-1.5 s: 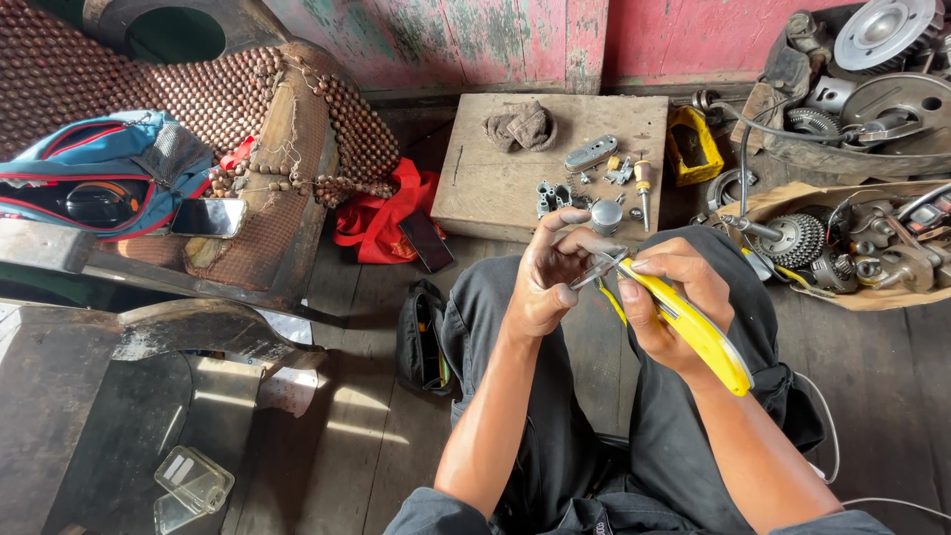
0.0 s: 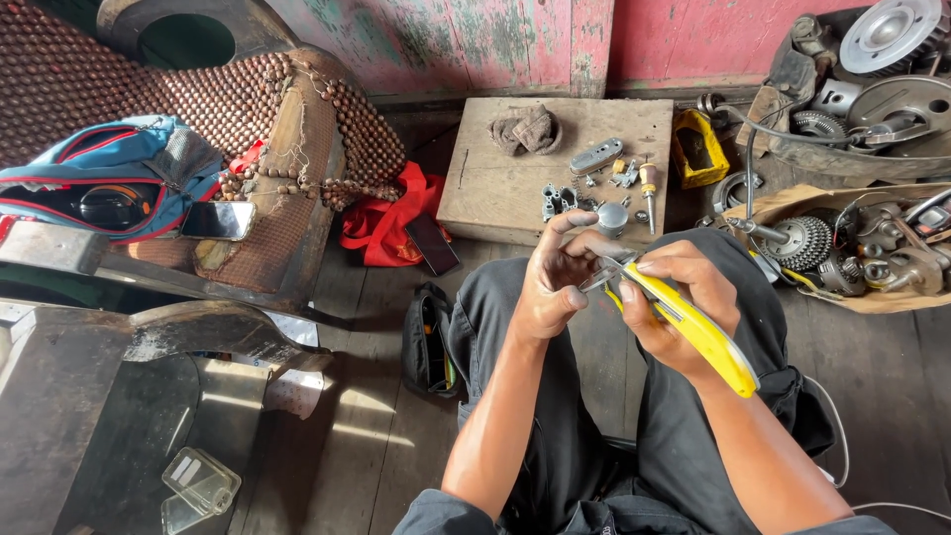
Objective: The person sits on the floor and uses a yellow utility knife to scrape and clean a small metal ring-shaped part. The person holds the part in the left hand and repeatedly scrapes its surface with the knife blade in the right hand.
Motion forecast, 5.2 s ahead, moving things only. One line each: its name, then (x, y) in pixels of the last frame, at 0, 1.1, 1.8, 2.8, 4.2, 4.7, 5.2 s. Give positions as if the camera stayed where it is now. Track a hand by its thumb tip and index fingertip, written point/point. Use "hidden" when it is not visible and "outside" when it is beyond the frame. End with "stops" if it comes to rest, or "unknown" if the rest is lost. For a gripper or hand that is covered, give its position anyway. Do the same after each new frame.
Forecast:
yellow utility knife: (694, 327) (700, 326) (698, 326) (696, 327) (694, 332) (678, 341) (691, 335)
right hand: (621, 284)/(644, 269) (630, 280)/(654, 265) (627, 283)/(651, 268) (627, 284)/(650, 273) (625, 281)/(642, 276) (610, 292)/(625, 287) (623, 283)/(638, 277)

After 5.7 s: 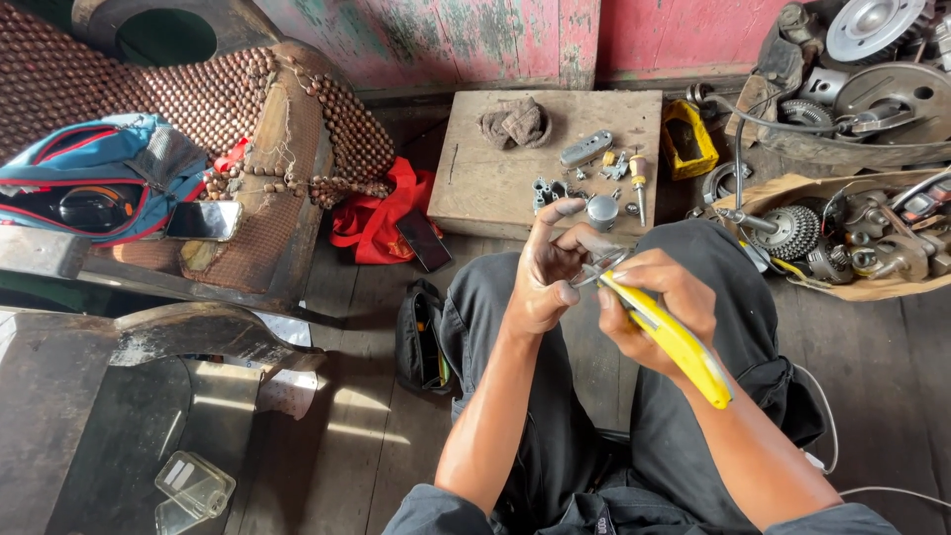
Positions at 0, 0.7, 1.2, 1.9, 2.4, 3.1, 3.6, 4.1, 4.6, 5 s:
yellow utility knife: (667, 334) (669, 334) (690, 325) (688, 328) (673, 334) (671, 336) (677, 332) (674, 335) (675, 332) (681, 332)
right hand: (598, 286)/(615, 280) (601, 285)/(615, 281) (622, 272)/(636, 268) (621, 274)/(635, 271) (608, 282)/(623, 277) (603, 283)/(619, 281) (611, 282)/(625, 278) (609, 284)/(623, 280) (609, 282)/(624, 276) (616, 281)/(631, 274)

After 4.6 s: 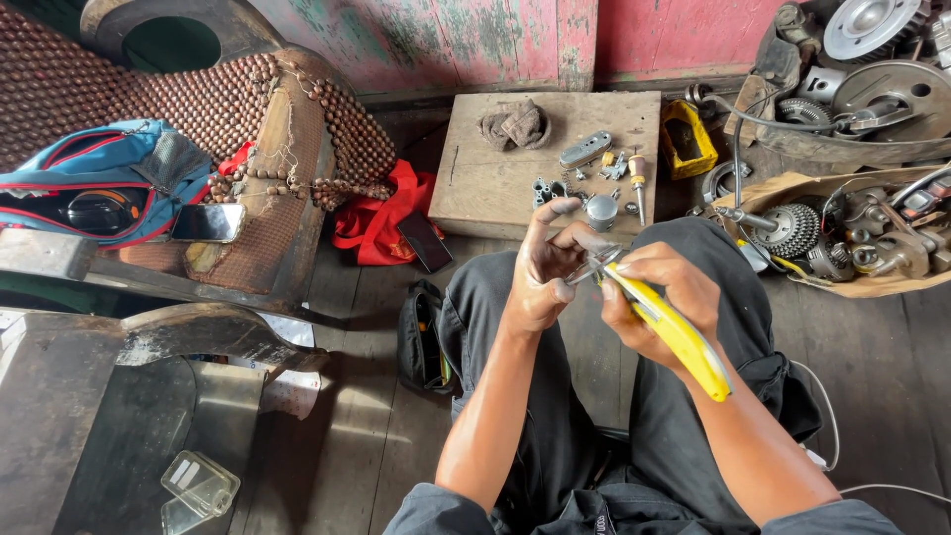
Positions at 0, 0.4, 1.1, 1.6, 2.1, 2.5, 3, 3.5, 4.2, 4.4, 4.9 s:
yellow utility knife: (669, 327) (675, 327) (676, 326) (625, 345) (509, 369) (486, 377) (488, 391) (511, 407) (567, 420) (583, 415) (630, 408)
small metal ring-shaped part: (593, 267) (593, 268) (593, 267) (556, 284) (436, 330) (414, 339) (414, 346) (431, 355) (479, 351) (492, 345) (533, 337)
left hand: (564, 302)/(574, 199) (566, 302)/(573, 199) (564, 304)/(574, 200) (532, 322)/(529, 220) (415, 376)/(409, 269) (394, 388)/(383, 279) (386, 394)/(385, 281) (402, 404)/(402, 279) (444, 404)/(452, 271) (460, 396)/(466, 262) (496, 384)/(510, 255)
right hand: (604, 279)/(618, 272) (611, 277)/(626, 270) (613, 275)/(627, 271) (552, 299)/(573, 293) (447, 342)/(461, 327) (424, 353)/(439, 338) (428, 358)/(441, 343) (447, 369)/(463, 353) (497, 376)/(516, 358) (512, 368)/(531, 350) (557, 361)/(578, 340)

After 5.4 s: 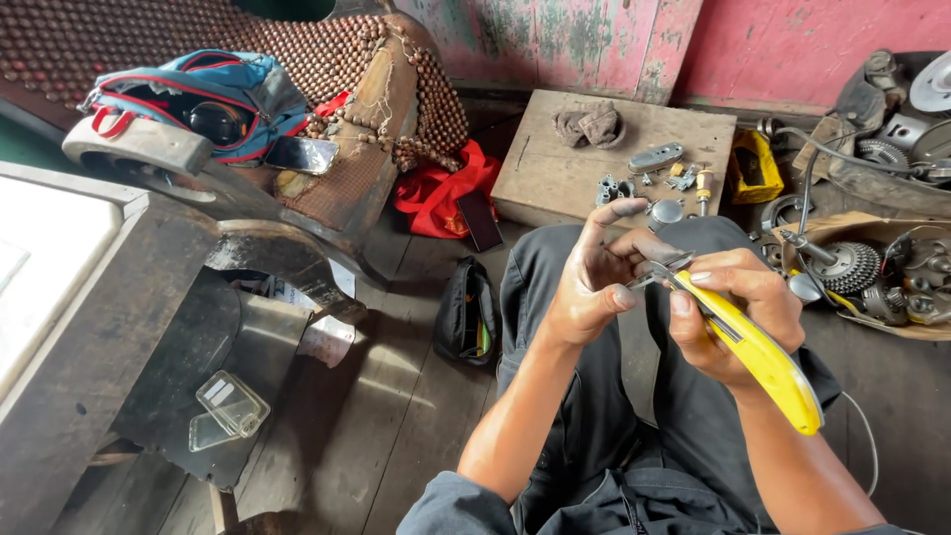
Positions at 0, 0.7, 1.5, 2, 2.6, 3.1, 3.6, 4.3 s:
yellow utility knife: (749, 346) (775, 331) (780, 332) (780, 334) (783, 333) (779, 337) (767, 345) (781, 344)
small metal ring-shaped part: (658, 273) (685, 261) (678, 261) (680, 261) (681, 261) (687, 266) (685, 270) (694, 269)
left hand: (625, 301)/(642, 204) (655, 282)/(669, 198) (648, 291)/(657, 191) (649, 293)/(660, 192) (651, 293)/(657, 192) (659, 301)/(662, 190) (654, 302)/(659, 195) (664, 306)/(670, 192)
right hand: (682, 292)/(707, 281) (713, 278)/(734, 270) (711, 275)/(728, 273) (710, 276)/(728, 273) (716, 275)/(732, 273) (713, 276)/(728, 276) (699, 285)/(712, 284) (711, 284)/(727, 283)

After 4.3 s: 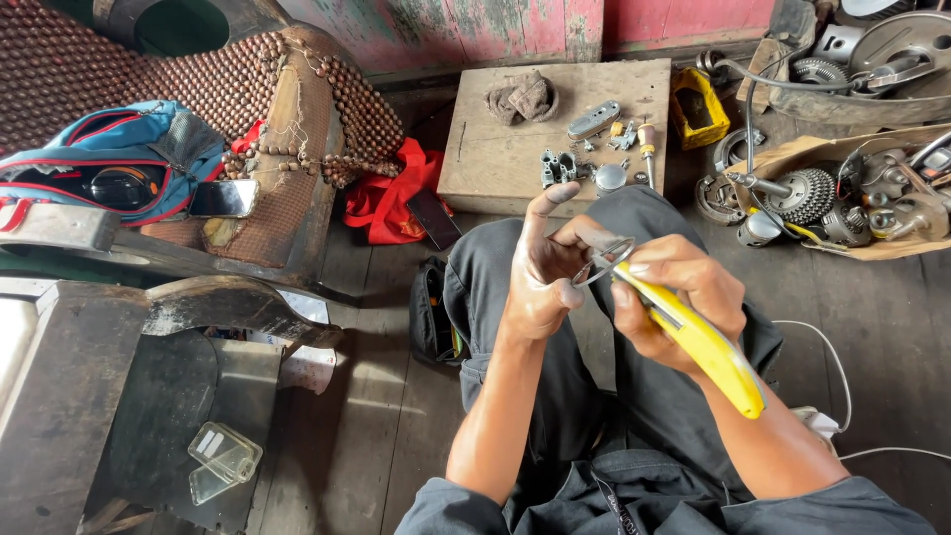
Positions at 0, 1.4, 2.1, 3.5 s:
right hand: (613, 282)/(632, 276) (608, 291)/(626, 287) (623, 280)/(639, 276) (622, 300)/(646, 291)

